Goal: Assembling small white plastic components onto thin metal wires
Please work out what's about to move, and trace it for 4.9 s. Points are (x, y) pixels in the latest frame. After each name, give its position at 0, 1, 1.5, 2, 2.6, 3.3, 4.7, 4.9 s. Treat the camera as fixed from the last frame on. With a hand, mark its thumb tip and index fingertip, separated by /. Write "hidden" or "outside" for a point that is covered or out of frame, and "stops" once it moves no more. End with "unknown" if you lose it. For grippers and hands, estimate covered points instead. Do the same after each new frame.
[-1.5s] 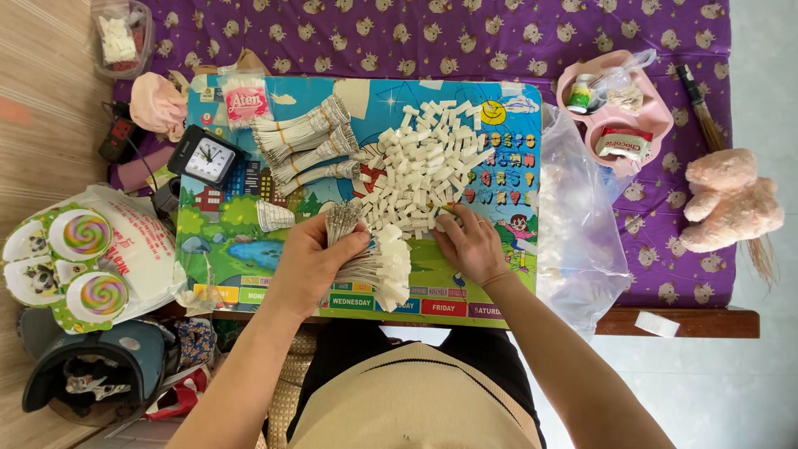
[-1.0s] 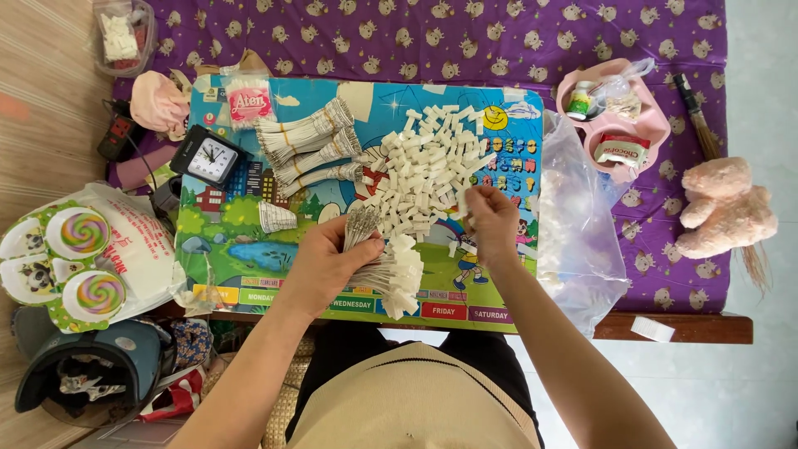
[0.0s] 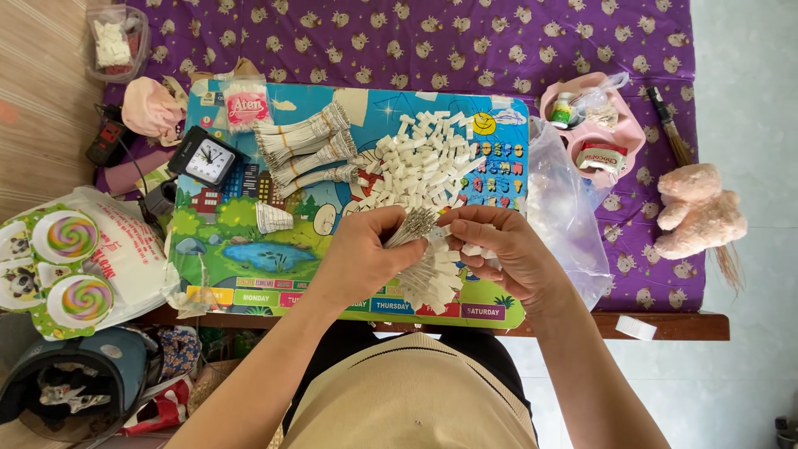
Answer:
handful of white plastic connectors: (474, 248) (470, 273) (480, 272) (483, 269) (477, 283) (476, 260) (478, 249) (477, 250)
left hand: (427, 243)/(418, 248) (422, 255)/(426, 258) (427, 231)/(431, 228) (426, 255)/(429, 243) (430, 253)/(434, 257) (426, 246)/(431, 251) (420, 241)/(429, 247) (423, 242)/(428, 242)
right hand: (456, 228)/(443, 221) (443, 256)/(431, 243) (456, 246)/(444, 236) (459, 244)/(445, 222) (450, 263)/(434, 239) (460, 228)/(451, 214) (442, 243)/(443, 229) (437, 243)/(440, 229)

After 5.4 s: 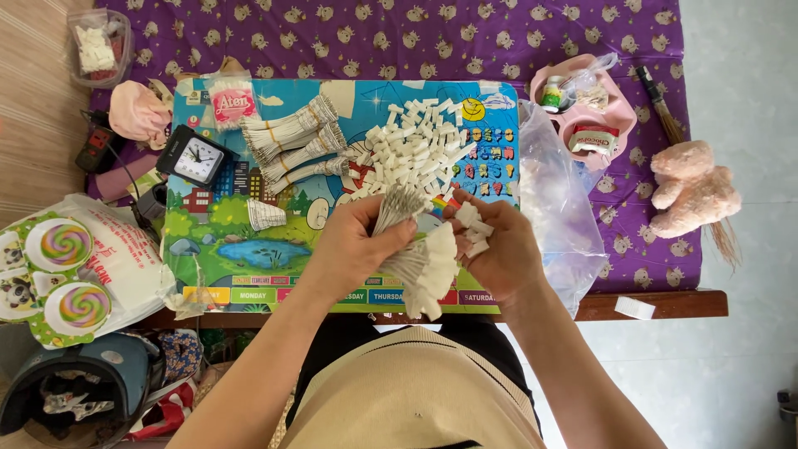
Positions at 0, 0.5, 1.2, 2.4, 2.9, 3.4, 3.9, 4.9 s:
handful of white plastic connectors: (473, 229) (473, 247) (468, 230) hidden hidden (479, 232) (476, 243) (475, 231)
left hand: (412, 226)/(415, 224) (413, 241)/(418, 239) (415, 231)/(420, 243) (419, 222)/(422, 227) (427, 221)/(423, 225) (415, 226)/(418, 224) (426, 232)/(421, 232) (432, 238)/(431, 238)
right hand: (475, 209)/(451, 193) (449, 212)/(440, 202) (429, 203)/(435, 202) (431, 204)/(433, 214) (435, 199)/(435, 211) (477, 207)/(454, 192) (457, 221)/(442, 196) (447, 243)/(442, 227)

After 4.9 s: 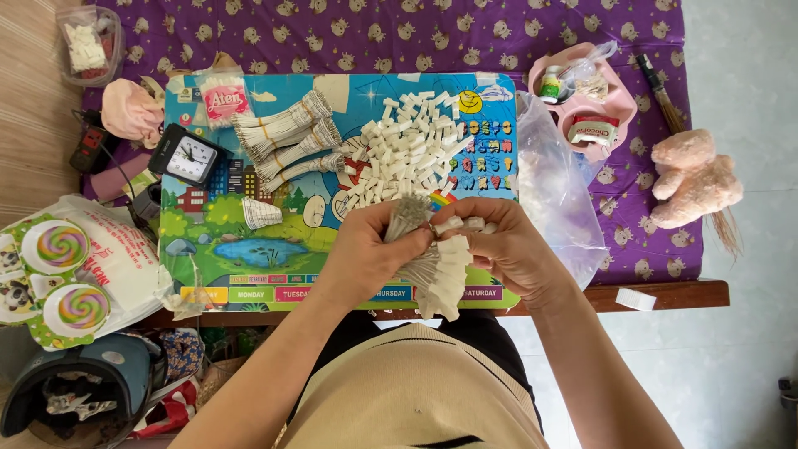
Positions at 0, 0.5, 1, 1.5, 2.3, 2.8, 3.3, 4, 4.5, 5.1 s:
wire bundle with white plastic connectors: (421, 249) (419, 240) (418, 241) (421, 245) (420, 241) (420, 245) (423, 245) (415, 242) (412, 243) (382, 213)
handful of white plastic connectors: (474, 227) (484, 237) (482, 236) (488, 241) (477, 248) (473, 244) (470, 249) (477, 250) (475, 239) (474, 229)
left hand: (429, 235)/(429, 235) (424, 219)/(425, 212) (424, 229)/(425, 230) (429, 229)/(426, 239) (428, 219)/(430, 233) (419, 224)/(421, 239) (425, 227)/(411, 246) (414, 222)/(410, 240) (411, 220)/(408, 246) (391, 218)/(374, 217)
right hand: (446, 240)/(440, 224) (473, 194)/(456, 179) (459, 207)/(439, 192) (471, 204)/(453, 177) (455, 218)/(433, 177) (449, 219)/(439, 206) (453, 218)/(442, 206) (450, 214)/(441, 203) (439, 228)/(428, 216) (485, 204)/(464, 199)

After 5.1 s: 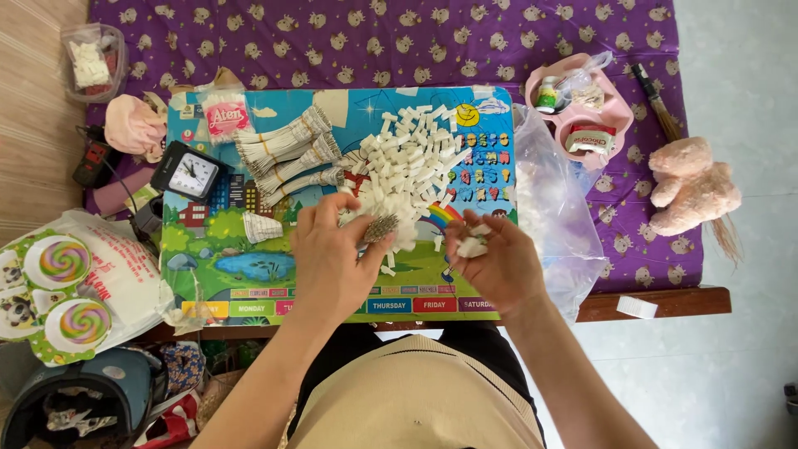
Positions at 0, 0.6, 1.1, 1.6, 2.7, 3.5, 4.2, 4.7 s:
wire bundle with white plastic connectors: (380, 229) (403, 297) (394, 301) (395, 299) (407, 299) (408, 289) (409, 300) (412, 299)
handful of white plastic connectors: (473, 243) (461, 277) (469, 294) (477, 299) (474, 303) (475, 303) (496, 299) (497, 299)
left hand: (389, 235)/(373, 233) (417, 279)/(418, 313) (414, 295)/(414, 299) (421, 298)/(418, 307) (441, 290)/(432, 299) (428, 278)/(434, 282) (440, 293)/(429, 313) (444, 294)/(428, 314)
right hand: (483, 218)/(463, 213) (443, 241)/(436, 250) (442, 264)/(429, 266) (454, 269)/(448, 276) (445, 258)/(438, 278) (456, 260)/(444, 274) (474, 268)/(458, 253) (469, 265)/(460, 264)

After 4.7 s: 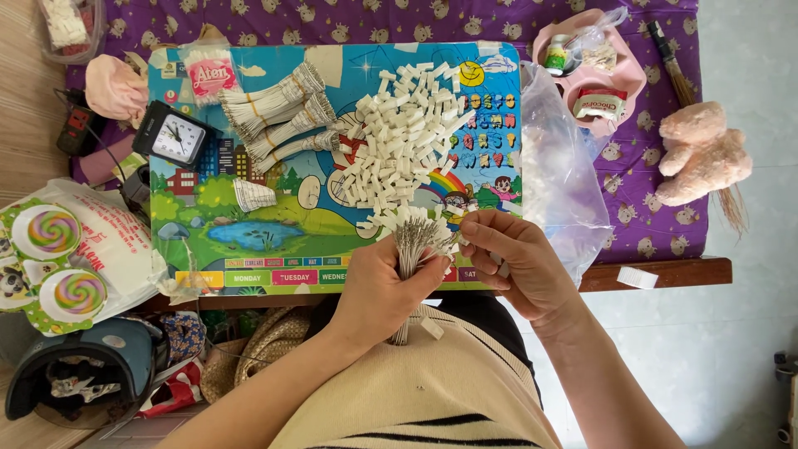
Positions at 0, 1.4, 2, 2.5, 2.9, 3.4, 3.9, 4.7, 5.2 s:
handful of white plastic connectors: (497, 264) (495, 248) (479, 233) (465, 247) (465, 250) (464, 249) hidden hidden hidden
left hand: (443, 259)/(426, 280) (439, 246)/(443, 253) (437, 261)/(432, 261) (436, 257)/(431, 261) (435, 260)/(429, 271) (434, 262)/(426, 276) (433, 258)/(425, 275) (434, 254)/(422, 274) (420, 247)/(418, 268)
right hand: (469, 229)/(460, 229) (486, 217)/(470, 201) (477, 242)/(457, 210) (475, 253)/(457, 233) (477, 255)/(462, 234) (474, 254)/(463, 237) (471, 249)/(457, 231) (457, 250)/(442, 237) (450, 257)/(439, 243)

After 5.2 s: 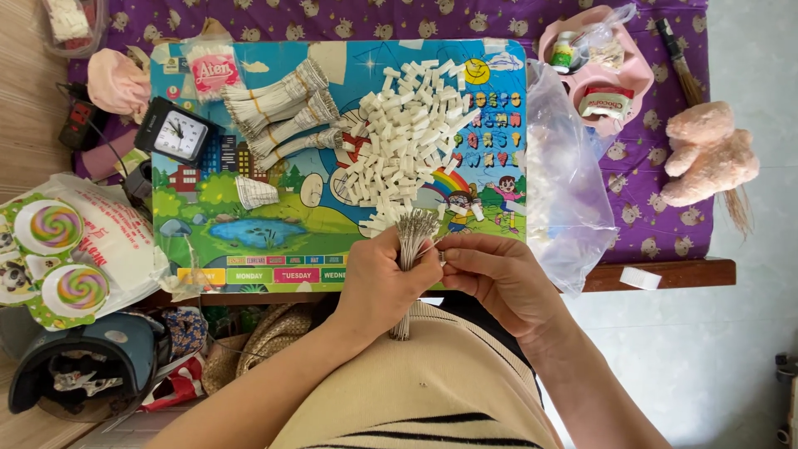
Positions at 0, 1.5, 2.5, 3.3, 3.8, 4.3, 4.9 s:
wire bundle with white plastic connectors: (408, 262) (411, 265) (409, 260) (409, 264) (396, 271) (385, 268) (383, 254)
pile of white plastic connectors: (407, 133) (407, 133) (407, 133) (407, 133) (407, 133) (407, 133) (382, 139)
left hand: (423, 249)/(421, 269) (441, 265)/(435, 267) (429, 257)/(428, 264) (433, 263)/(430, 268) (408, 252)/(413, 252) (391, 245)/(397, 246) (392, 230)/(395, 233)
right hand: (453, 259)/(442, 244) (465, 243)/(450, 249) (463, 243)/(443, 259) (456, 241)/(437, 257) (488, 205)/(500, 191) (431, 141)/(449, 96) (405, 133)/(413, 128)

